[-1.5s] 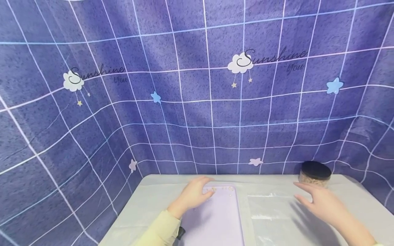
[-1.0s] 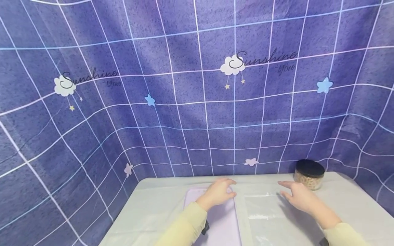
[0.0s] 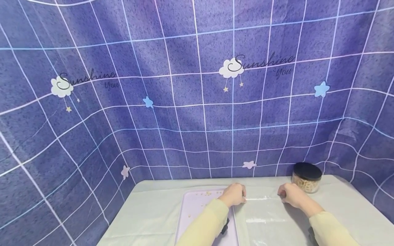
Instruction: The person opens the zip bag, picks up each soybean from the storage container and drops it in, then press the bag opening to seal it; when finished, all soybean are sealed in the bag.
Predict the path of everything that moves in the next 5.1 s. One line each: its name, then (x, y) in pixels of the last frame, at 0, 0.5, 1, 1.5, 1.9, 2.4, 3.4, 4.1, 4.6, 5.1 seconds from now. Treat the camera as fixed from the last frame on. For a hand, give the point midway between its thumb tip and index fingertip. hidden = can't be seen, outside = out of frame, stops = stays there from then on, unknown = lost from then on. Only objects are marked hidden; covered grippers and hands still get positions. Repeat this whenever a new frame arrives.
clear plastic zip bag: (267, 221) (267, 221) (266, 220) (269, 225) (271, 228) (270, 235) (268, 234) (267, 233) (268, 235) (264, 231)
left hand: (241, 199) (240, 198) (241, 192) (242, 195) (242, 197) (242, 197) (244, 200) (245, 202) (247, 205) (261, 204)
right hand: (277, 199) (277, 197) (279, 190) (283, 190) (285, 194) (262, 207) (263, 199) (263, 200) (265, 203) (262, 206)

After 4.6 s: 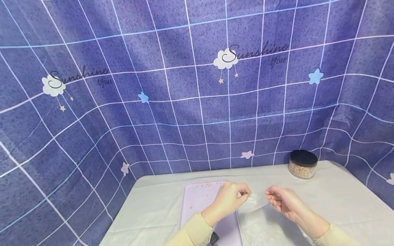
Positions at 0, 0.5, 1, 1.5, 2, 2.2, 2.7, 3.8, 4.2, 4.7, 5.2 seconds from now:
clear plastic zip bag: (266, 221) (263, 217) (263, 219) (263, 220) (264, 221) (263, 220) (263, 221) (260, 214) (261, 216) (259, 216) (259, 219)
left hand: (245, 195) (259, 193) (255, 195) (253, 195) (257, 197) (255, 197) (251, 194) (236, 181) (241, 184) (242, 183) (242, 194)
right hand: (263, 192) (260, 194) (257, 196) (257, 196) (257, 196) (257, 197) (258, 199) (268, 212) (265, 190) (259, 190) (259, 190)

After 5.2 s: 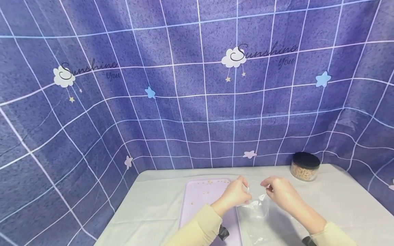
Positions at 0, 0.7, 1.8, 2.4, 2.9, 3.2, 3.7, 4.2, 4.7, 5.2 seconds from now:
soybean: (191, 203) hidden (226, 185) hidden hidden hidden hidden hidden hidden hidden
soybean: (208, 193) hidden hidden hidden hidden hidden hidden (211, 189) (249, 182) hidden
left hand: (244, 192) (197, 187) (222, 185) (252, 187) (228, 170) (208, 179) (201, 191) (208, 187) (246, 183) (255, 190)

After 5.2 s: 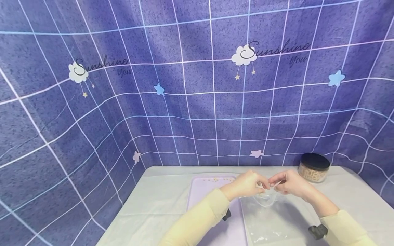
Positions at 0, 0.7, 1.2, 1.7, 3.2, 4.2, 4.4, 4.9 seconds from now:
left hand: (262, 189) (215, 171) (201, 179) (203, 179) (254, 183) (208, 176) (208, 179) (206, 181)

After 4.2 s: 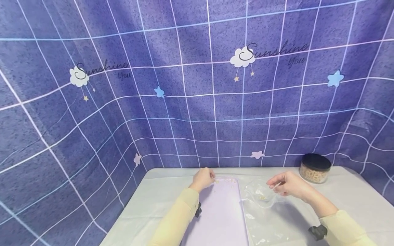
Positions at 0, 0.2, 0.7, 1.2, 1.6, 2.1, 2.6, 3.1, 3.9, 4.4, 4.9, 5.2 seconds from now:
soybean: hidden hidden hidden (235, 175) (260, 183) hidden hidden hidden hidden hidden hidden hidden
soybean: (215, 191) (215, 191) (215, 191) hidden hidden hidden hidden hidden (240, 180) (262, 186) hidden hidden
left hand: (209, 178) (209, 180) (206, 182) (230, 176) (255, 184) (258, 185) (224, 174) (212, 190) (237, 180) (257, 186) (245, 171) (224, 170)

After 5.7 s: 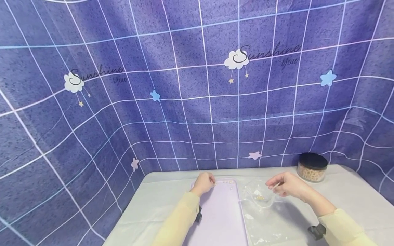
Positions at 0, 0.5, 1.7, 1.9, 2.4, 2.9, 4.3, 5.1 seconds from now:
left hand: (209, 183) (214, 181) (241, 174) (228, 174) (217, 185) (214, 187) (262, 192) (212, 179)

